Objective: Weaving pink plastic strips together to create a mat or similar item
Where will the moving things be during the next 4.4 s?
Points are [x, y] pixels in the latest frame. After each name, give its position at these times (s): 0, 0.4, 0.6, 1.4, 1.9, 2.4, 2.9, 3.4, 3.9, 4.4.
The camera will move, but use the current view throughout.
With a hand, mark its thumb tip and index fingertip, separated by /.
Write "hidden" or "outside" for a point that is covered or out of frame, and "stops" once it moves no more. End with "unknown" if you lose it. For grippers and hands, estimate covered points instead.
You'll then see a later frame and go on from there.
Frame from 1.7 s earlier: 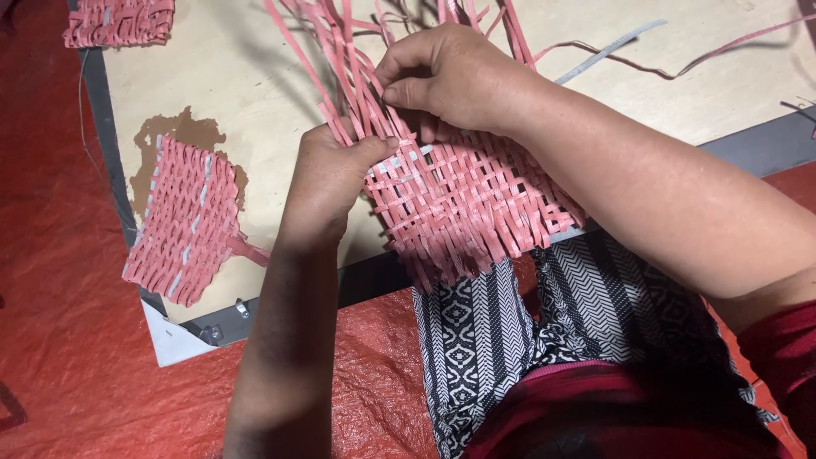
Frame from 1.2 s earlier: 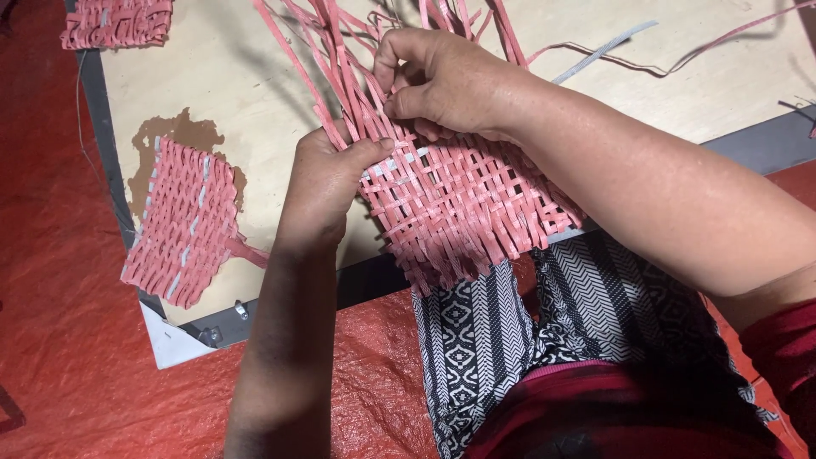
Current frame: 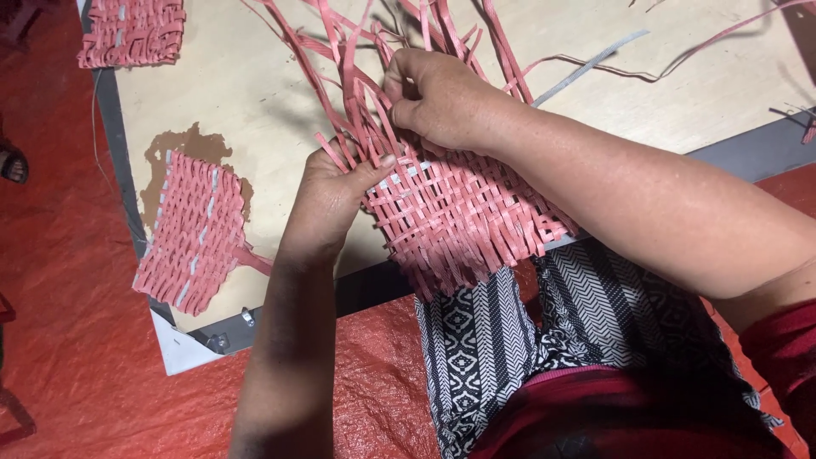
partly woven pink mat with loose strands: [459, 214] [461, 213] [460, 213] [457, 211] [462, 203] [466, 212] [459, 212] [475, 211] [504, 198] [489, 201]
left hand: [395, 159]/[397, 135] [393, 156]/[394, 130] [389, 155]/[387, 130] [362, 150]/[357, 137] [294, 138]/[225, 102] [385, 192]/[364, 170] [373, 195]/[354, 175] [386, 191]/[370, 173] [490, 206]/[445, 152] [515, 193]/[430, 135]
right hand: [399, 110]/[396, 101] [392, 106]/[392, 100] [390, 106]/[386, 100] [395, 117]/[398, 110] [403, 129]/[389, 127] [400, 160]/[394, 148] [403, 167]/[391, 155] [406, 128]/[382, 112] [560, 135]/[560, 118] [497, 128]/[487, 111]

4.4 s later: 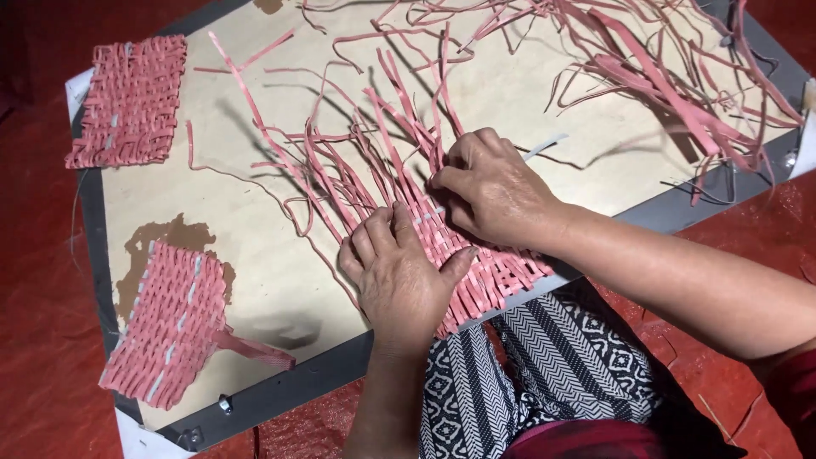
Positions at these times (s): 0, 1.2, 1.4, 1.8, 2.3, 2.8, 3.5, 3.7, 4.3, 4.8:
partly woven pink mat with loose strands: [453, 261] [452, 243] [453, 242] [453, 248] [449, 258] [443, 257] [443, 249] [443, 249] [441, 250] [426, 253]
left hand: [473, 253]/[397, 209] [466, 250]/[398, 211] [466, 249]/[398, 211] [468, 253]/[398, 211] [466, 255]/[421, 192] [466, 251]/[425, 199] [472, 249]/[433, 194] [493, 229]/[440, 182] [494, 229]/[442, 189] [428, 248]/[371, 203]
right hand: [452, 201]/[442, 188] [499, 153]/[472, 148] [496, 159]/[482, 159] [478, 183]/[467, 175] [464, 208]/[445, 174] [461, 214]/[449, 178] [487, 168]/[474, 159] [483, 172]/[467, 167] [479, 184]/[467, 175] [425, 224]/[427, 198]

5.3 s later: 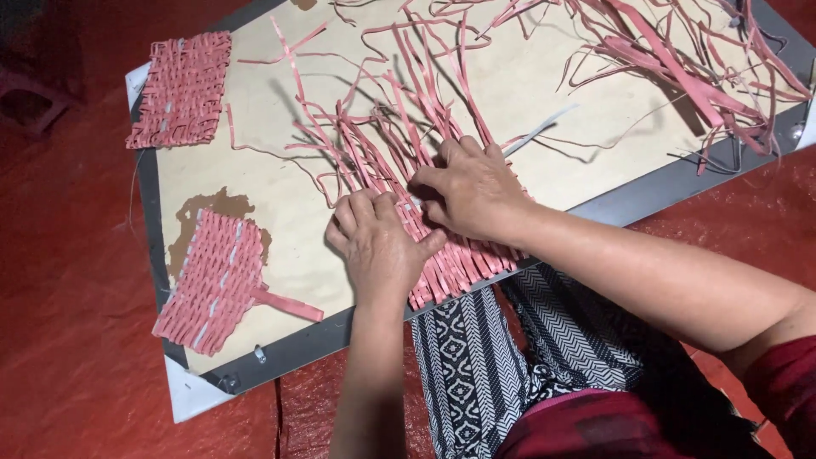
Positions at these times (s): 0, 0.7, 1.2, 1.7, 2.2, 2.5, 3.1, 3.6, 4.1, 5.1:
partly woven pink mat with loose strands: [436, 236] [462, 229] [465, 232] [460, 224] [456, 235] [459, 248] stops
thin crinkled pink strip: [312, 176] [312, 176] [312, 176] [312, 176] [312, 176] [318, 193] [308, 204] [284, 191] [489, 239] [502, 96]
left hand: [451, 237]/[393, 202] [437, 231]/[383, 194] [501, 352]/[461, 319] [512, 274]/[465, 236] [514, 295]/[462, 247] [376, 267]/[364, 279] [316, 262]/[318, 265] [294, 277]/[280, 248] [441, 322]/[451, 313] [344, 193]/[349, 202]
right hand: [430, 205]/[420, 184] [476, 161]/[469, 126] [556, 188]/[568, 159] [487, 182]/[480, 153] [492, 181]/[487, 148] [665, 217]/[652, 203] [614, 273]/[606, 267] [590, 288]/[574, 275] [488, 257]/[464, 267] unknown

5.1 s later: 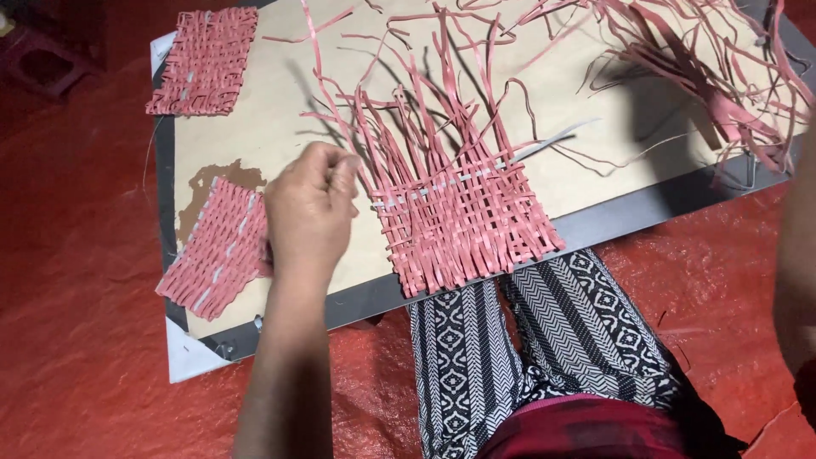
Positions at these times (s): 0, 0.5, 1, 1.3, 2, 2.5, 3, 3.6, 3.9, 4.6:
partly woven pink mat with loose strands: [464, 226] [464, 226] [464, 226] [464, 226] [461, 235] [455, 231] [455, 229] [459, 228] [468, 219] [477, 213]
long flat pink strip: hidden hidden [613, 234] [514, 159] [404, 175] [400, 175] [403, 172] [403, 165] [517, 49] [648, 40]
left hand: [352, 164]/[356, 174] [423, 194]/[416, 186] [457, 45]/[433, 36] [344, 144]/[344, 145] [368, 166]/[366, 169] [372, 163]/[369, 169] [368, 161]/[366, 166] [370, 166]/[369, 167] stops

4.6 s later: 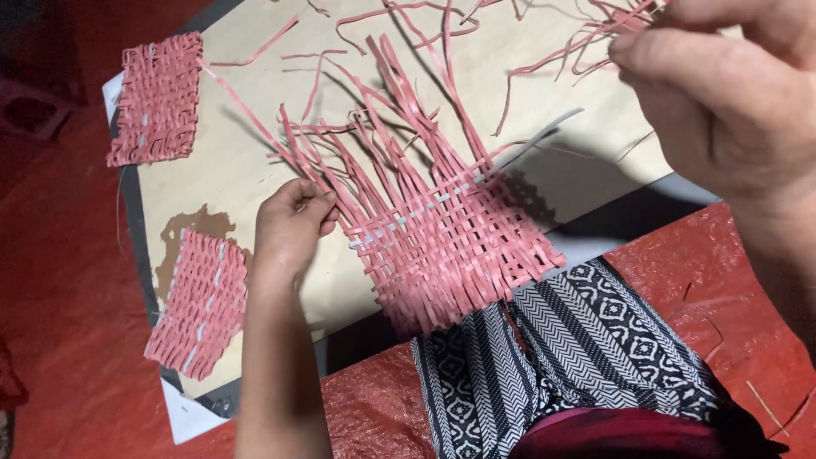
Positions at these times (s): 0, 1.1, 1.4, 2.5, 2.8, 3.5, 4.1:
partly woven pink mat with loose strands: [449, 249] [441, 260] [443, 263] [444, 257] [445, 255] [438, 252] [434, 260]
long flat pink strip: [625, 28] [366, 188] [358, 200] [318, 238] [322, 238] [363, 185] [339, 193]
left hand: [330, 198]/[327, 200] [324, 204]/[328, 202] [327, 210]/[332, 201] [180, 317]/[185, 316] [193, 307]/[190, 290] [353, 207]/[352, 200] [332, 215]/[332, 211]
right hand: [620, 39]/[612, 52] [390, 186]/[380, 193] [370, 187]/[359, 201] [376, 200]/[365, 199] [377, 198]/[367, 198] [361, 164]/[354, 171] [364, 175]/[342, 187]

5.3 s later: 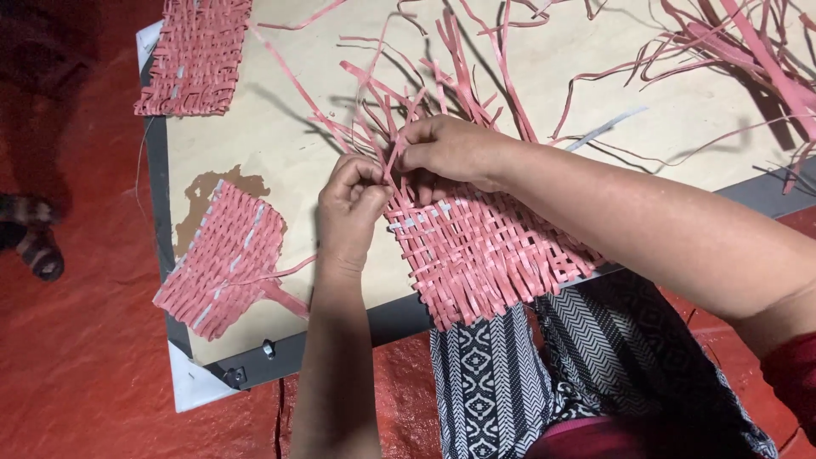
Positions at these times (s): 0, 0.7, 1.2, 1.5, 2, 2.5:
long flat pink strip: [383, 191] [379, 182] [398, 183] [396, 186] [396, 182] [392, 178]
left hand: [386, 188]/[380, 184] [385, 185]/[385, 175] [392, 183]/[392, 177] [385, 180]/[383, 180] [391, 186]/[382, 170] [396, 184]/[396, 177]
right hand: [403, 163]/[400, 171] [392, 166]/[383, 161] [402, 158]/[404, 155] [401, 167]/[398, 166] [405, 169]/[398, 166] [396, 155]/[385, 132]

